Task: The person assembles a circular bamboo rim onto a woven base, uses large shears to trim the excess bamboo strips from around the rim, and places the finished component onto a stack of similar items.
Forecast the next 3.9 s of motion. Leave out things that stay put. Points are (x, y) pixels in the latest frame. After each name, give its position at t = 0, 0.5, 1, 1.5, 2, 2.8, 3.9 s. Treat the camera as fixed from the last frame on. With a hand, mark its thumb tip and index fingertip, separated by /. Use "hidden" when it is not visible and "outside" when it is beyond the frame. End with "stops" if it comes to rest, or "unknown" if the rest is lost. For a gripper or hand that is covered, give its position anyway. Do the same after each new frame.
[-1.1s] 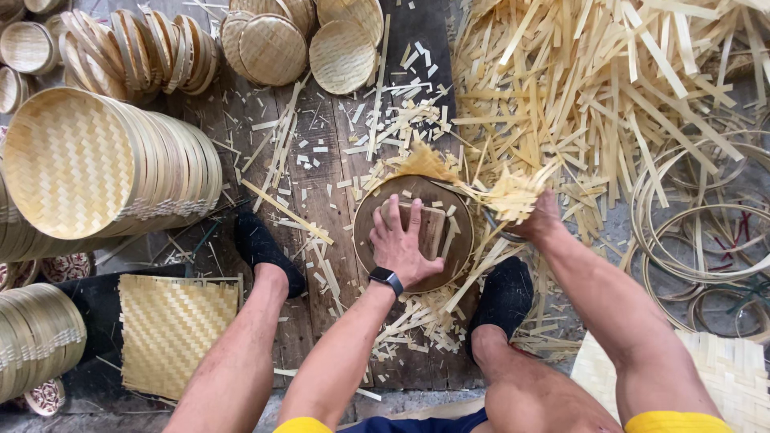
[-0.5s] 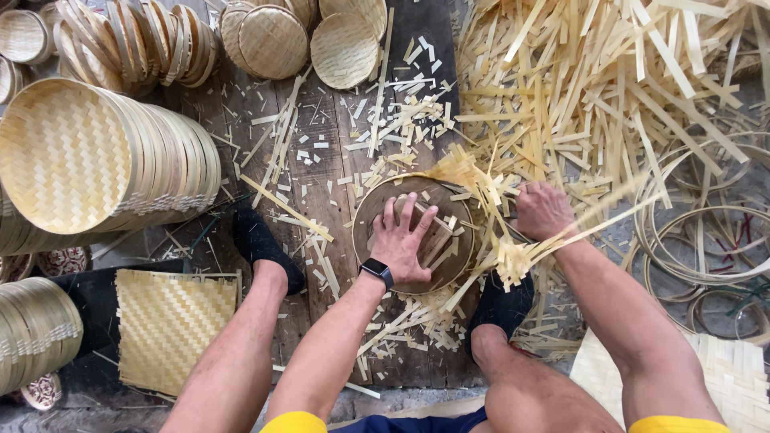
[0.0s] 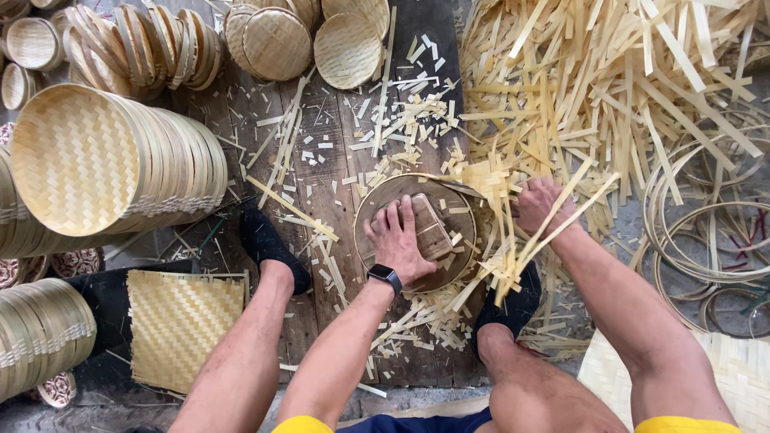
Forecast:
large metal shears: (493, 200) (493, 195) (590, 120) (559, 186) stops
round woven bamboo tray: (415, 232) (415, 235) (413, 233) (428, 243) (425, 247) (426, 234) (429, 178)
round wooden mold with block handle: (416, 232) (417, 235) (416, 232) (423, 249) (423, 249) (419, 232) (432, 206)
ragged woven bamboo offcut: (500, 223) (498, 209) (615, 62) hidden hidden hidden hidden
left hand: (434, 269)/(404, 195) (423, 273)/(416, 198) (447, 263)/(396, 195) (435, 183)/(427, 182) (422, 173)/(417, 176) (361, 240)/(371, 239) (384, 227)/(386, 199)
right hand: (524, 202)/(527, 191) (512, 199)/(521, 186) (573, 132)/(590, 150) (475, 227)/(482, 223) (475, 230)/(483, 229) (481, 251)/(475, 251) (422, 230)/(483, 176)

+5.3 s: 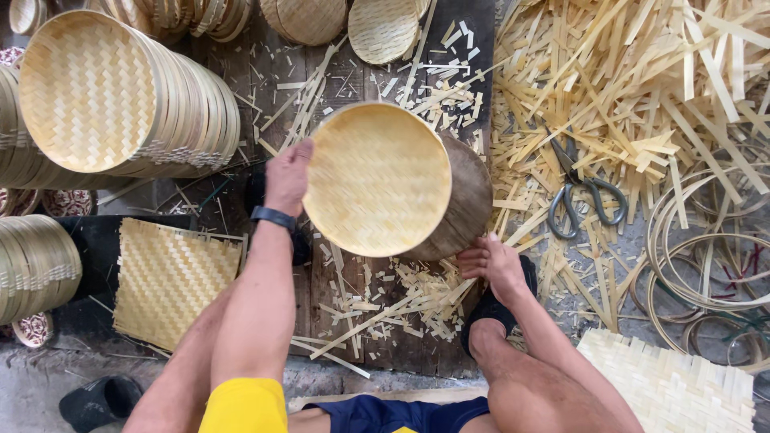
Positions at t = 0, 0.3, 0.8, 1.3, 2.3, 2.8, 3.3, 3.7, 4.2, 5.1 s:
round woven bamboo tray: (377, 179) (405, 193) (419, 131) (37, 84) (102, 88) stops
square woven bamboo mat: (174, 283) (174, 283) (174, 283) (174, 283) (168, 265) (97, 255) outside (420, 202) (438, 179) (453, 182)
left hand: (308, 142)/(315, 144) (364, 140)/(348, 136) (391, 205)/(404, 189) (112, 147)/(110, 127) (238, 290)/(193, 275) (110, 283)/(116, 285) outside (414, 276)/(415, 256) (378, 192)/(373, 190) (331, 161)/(286, 151)
right hand: (492, 235)/(471, 242) (466, 262)/(468, 263) (478, 253)/(480, 250) (474, 244)/(478, 240) (483, 248)/(486, 244) (478, 239)/(481, 234) (483, 228)/(482, 231) (515, 199)/(497, 201) (504, 194)/(504, 195) outside

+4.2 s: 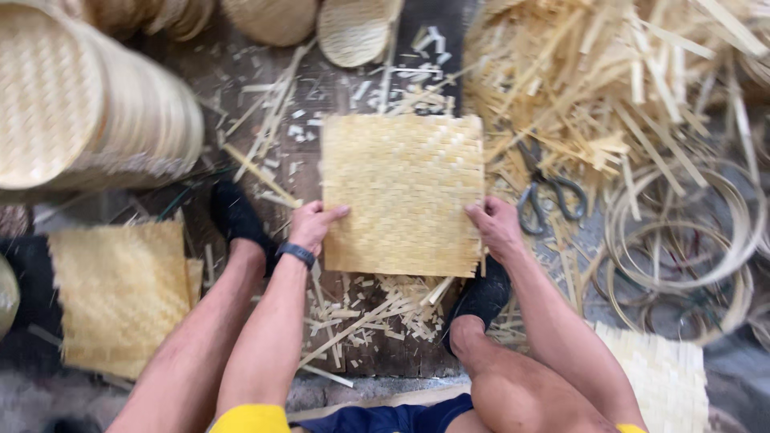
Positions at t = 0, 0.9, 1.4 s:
thin bamboo hoop: hidden outside (565, 314)
left hand: (345, 210)/(340, 208) (296, 179)/(250, 171) (313, 266)/(367, 214)
right hand: (466, 207)/(466, 209) (716, 249)/(719, 252) outside

